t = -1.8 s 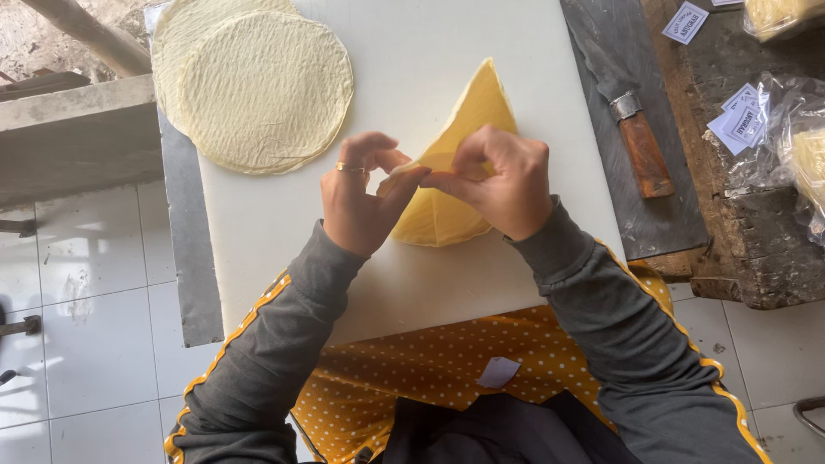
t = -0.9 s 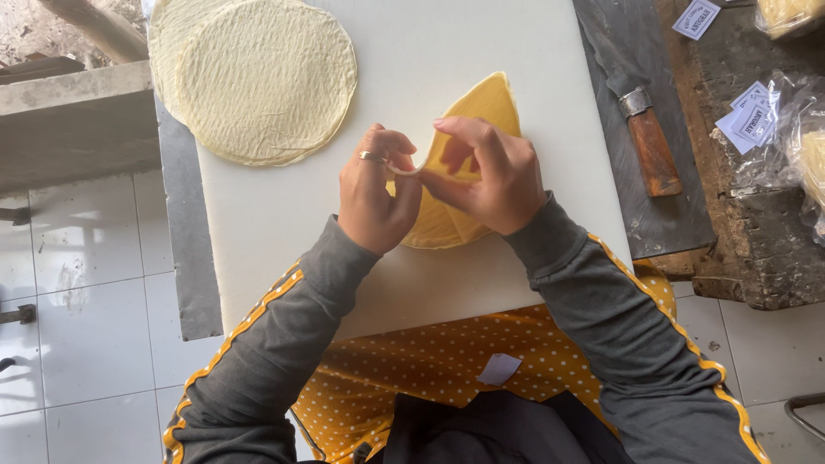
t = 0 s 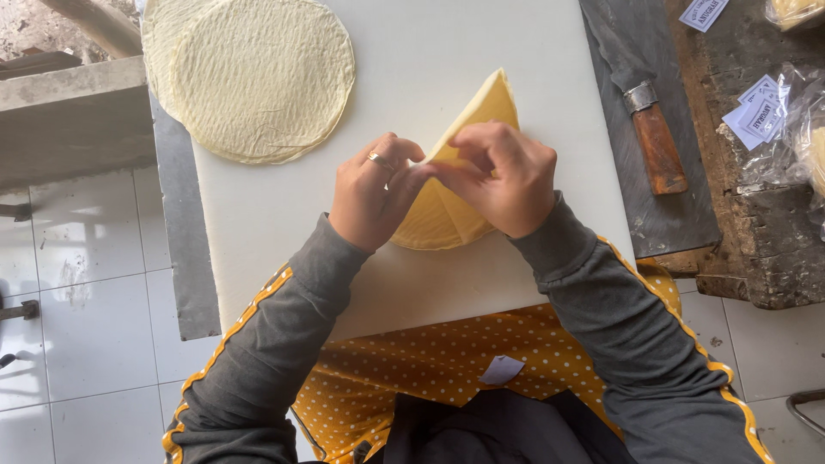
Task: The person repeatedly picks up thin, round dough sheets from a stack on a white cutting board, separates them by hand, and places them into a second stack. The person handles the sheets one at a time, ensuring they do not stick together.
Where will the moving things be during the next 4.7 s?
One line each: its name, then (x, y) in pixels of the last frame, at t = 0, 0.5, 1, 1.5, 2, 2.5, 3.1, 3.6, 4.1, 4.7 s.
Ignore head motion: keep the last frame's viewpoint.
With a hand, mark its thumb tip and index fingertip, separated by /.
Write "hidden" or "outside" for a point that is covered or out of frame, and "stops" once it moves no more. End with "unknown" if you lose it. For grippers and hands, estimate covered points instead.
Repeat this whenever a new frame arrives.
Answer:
bunch of thin round dough sheets: (454, 168) (404, 156) (390, 160) (288, 153) (243, 185) (243, 185) (243, 185) (291, 171) (263, 156) (276, 139)
thin round dough sheet: hidden (474, 131) (470, 128) (518, 119) (550, 223) (486, 63) (476, 155) (499, 159) stops
left hand: (432, 168)/(416, 156) (358, 117)/(363, 109) (346, 102)/(350, 107) (213, 113)/(190, 116) (486, 249)/(484, 169) (425, 158)/(420, 156) (398, 228)/(396, 202) (263, 121)/(215, 109) (245, 80)/(222, 82) (350, 151)/(350, 152)
right hand: (427, 164)/(461, 139) (509, 81)/(522, 84) (501, 93)/(499, 97) (582, 59)/(571, 59) (554, 203)/(544, 193) (564, 125)/(567, 125) (525, 258)/(529, 235) (364, 132)/(370, 116) (365, 128)/(358, 123) (372, 142)/(373, 115)

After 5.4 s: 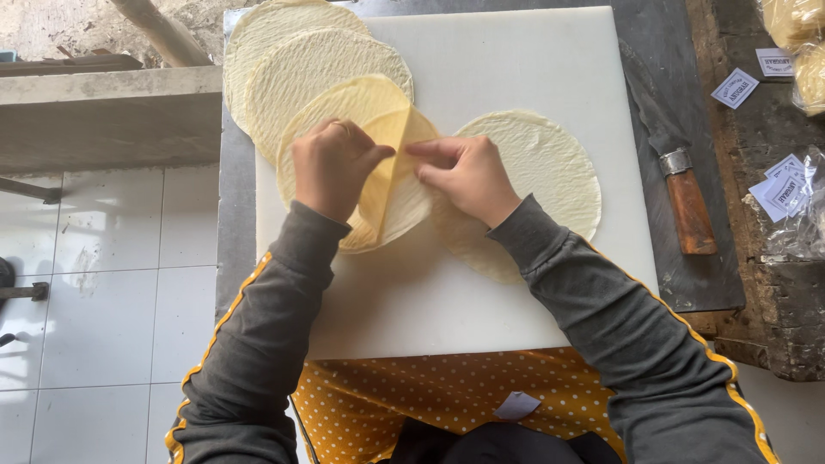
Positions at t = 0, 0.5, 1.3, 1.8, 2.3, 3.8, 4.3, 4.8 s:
bunch of thin round dough sheets: (393, 174) (406, 178) (508, 124) (322, 84) (315, 149) stops
thin round dough sheet: (371, 161) (348, 174) outside (133, 296) (380, 253) (479, 195) (484, 198) (491, 200)
left hand: (386, 148)/(369, 145) (357, 140)/(357, 137) outside (113, 345)/(100, 299) (387, 222)/(384, 161) (463, 221)/(468, 223) (478, 238)/(481, 234) (481, 247)/(484, 240)
right hand: (419, 168)/(410, 149) (428, 165)/(412, 138) (504, 112)/(485, 68) (317, 91)/(306, 54) (408, 119)/(387, 137) (484, 229)/(482, 220) (493, 236)/(492, 228) (496, 240)/(503, 234)

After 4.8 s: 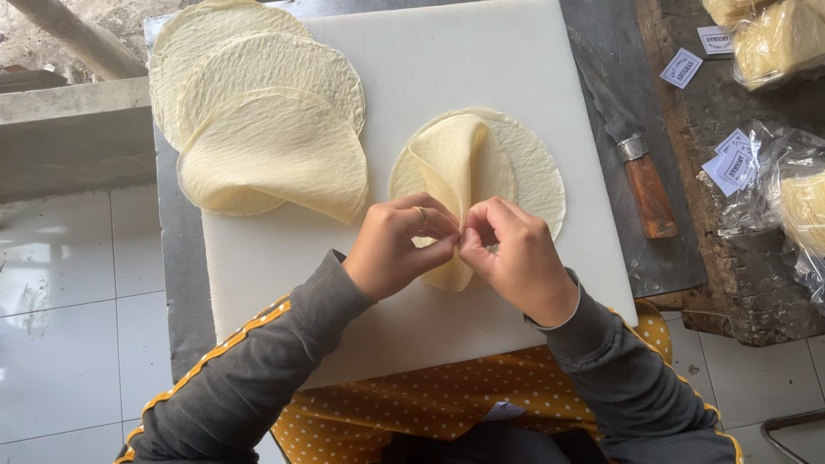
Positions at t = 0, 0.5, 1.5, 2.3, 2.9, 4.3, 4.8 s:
thin round dough sheet: (458, 191) (458, 193) (455, 191) (455, 189) (466, 188) (465, 203) (466, 217)
left hand: (453, 241)/(455, 233) (448, 236)/(453, 228) (451, 248)/(452, 239) (449, 228)/(439, 225) (437, 223)/(439, 219) (430, 202)/(432, 189) (430, 205)/(429, 192)
right hand: (466, 231)/(473, 224) (463, 234)/(467, 223) (470, 237)/(468, 236) (465, 226)/(464, 223) (451, 223)/(463, 219) (478, 202)/(487, 195) (480, 204)/(484, 190)

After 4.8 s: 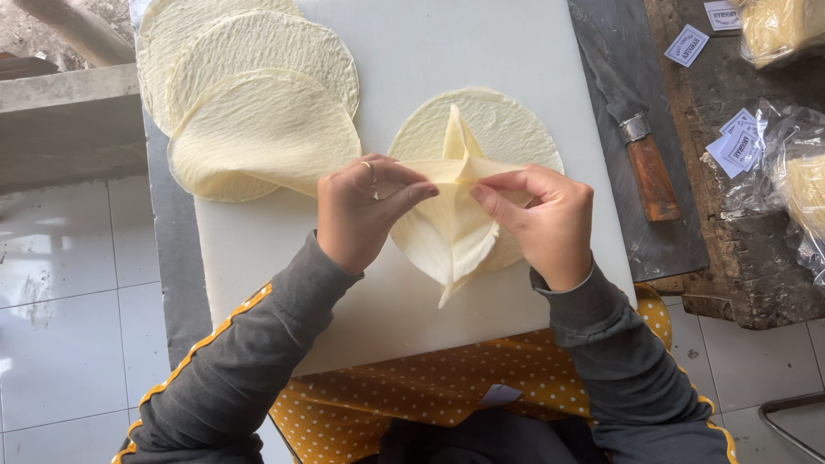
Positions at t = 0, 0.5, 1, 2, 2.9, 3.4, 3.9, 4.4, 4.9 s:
thin round dough sheet: (464, 204) (468, 213) (470, 218) (465, 225) (449, 237) (481, 185) (628, 226) (548, 274) (495, 179)
thin round dough sheet: hidden hidden hidden hidden hidden (336, 151) (274, 184) stops
left hand: (427, 191)/(425, 178) (430, 200)/(441, 182) (405, 184)/(395, 155) (401, 194)/(416, 164) (425, 192)/(410, 172) (268, 83)/(276, 91) (223, 94)/(171, 89) (447, 295)/(454, 197) (414, 142)/(408, 75)
right hand: (479, 190)/(483, 175) (478, 193)/(481, 179) (495, 187)/(483, 177) (489, 215)/(473, 198) (477, 236)/(455, 221) (531, 196)/(527, 161) (597, 252)/(582, 213) (585, 303)/(580, 230) (540, 148)/(557, 76)

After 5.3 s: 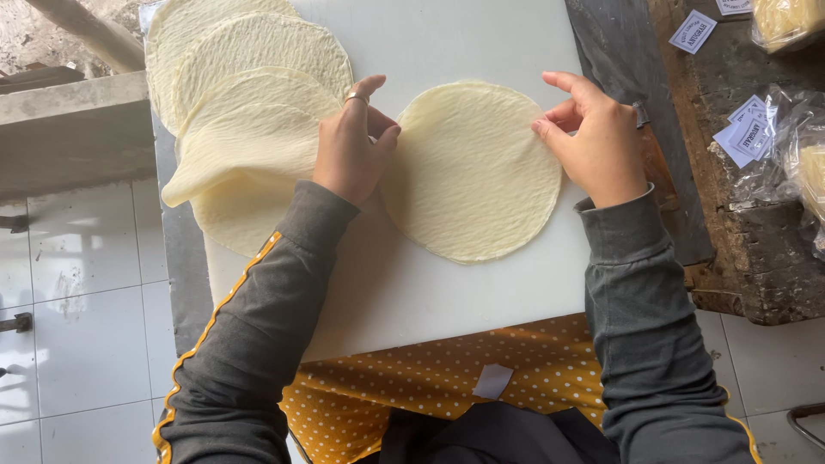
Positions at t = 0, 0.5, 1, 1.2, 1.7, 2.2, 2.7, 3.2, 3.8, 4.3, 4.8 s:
bunch of thin round dough sheets: (258, 90) (258, 90) (258, 90) (258, 90) (258, 90) (258, 90) (258, 90) (254, 149) (208, 179) (158, 167) (224, 174)
thin round dough sheet: (255, 174) (255, 174) (271, 175) (270, 173) (413, 271) (469, 130) (470, 173) stops
left hand: (393, 131)/(379, 78) (451, 214)/(452, 125) (284, 147)/(276, 122) (286, 135)/(267, 96) (369, 215)/(362, 196) (413, 191)/(414, 182) (414, 236)/(412, 227) (307, 141)/(296, 116) (294, 126)/(287, 142) (276, 119)/(289, 113) (314, 137)/(319, 136)
right hand: (536, 123)/(549, 77) (487, 171)/(497, 98) (478, 193)/(489, 115) (480, 190)/(488, 117) (464, 249)/(461, 214) (545, 180)/(544, 170) (541, 220)/(538, 216) (497, 223)/(504, 200) (328, 146)/(336, 138) (296, 157)/(307, 142) (310, 126)/(311, 118)

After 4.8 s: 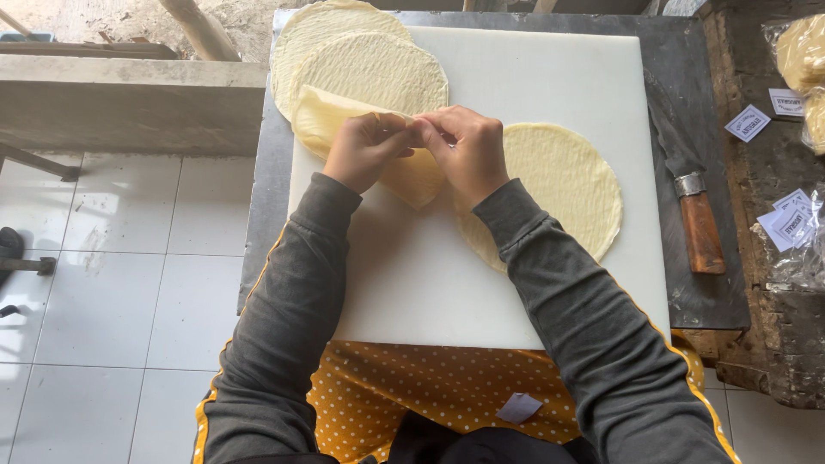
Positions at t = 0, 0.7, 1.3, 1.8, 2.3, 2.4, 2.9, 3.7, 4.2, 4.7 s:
bunch of thin round dough sheets: (374, 139) (379, 119) (407, 141) (413, 149) (421, 154) (428, 159) (433, 161) (424, 157) (436, 139) (439, 113)
left hand: (412, 135)/(413, 137) (398, 126)/(406, 105) (403, 118)/(394, 106) (413, 124)/(401, 120) (403, 121)/(394, 114) (404, 129)/(407, 117) (409, 126)/(409, 117) (417, 130)/(408, 122) (391, 99)/(386, 87) (350, 92)/(348, 83)
right hand: (418, 124)/(419, 118) (427, 121)/(423, 115) (438, 119)/(425, 115) (432, 121)/(437, 114) (437, 119)/(442, 112) (432, 129)/(431, 114) (439, 126)/(438, 114) (431, 133)/(436, 125) (441, 127)/(436, 114) (452, 110)/(441, 111)

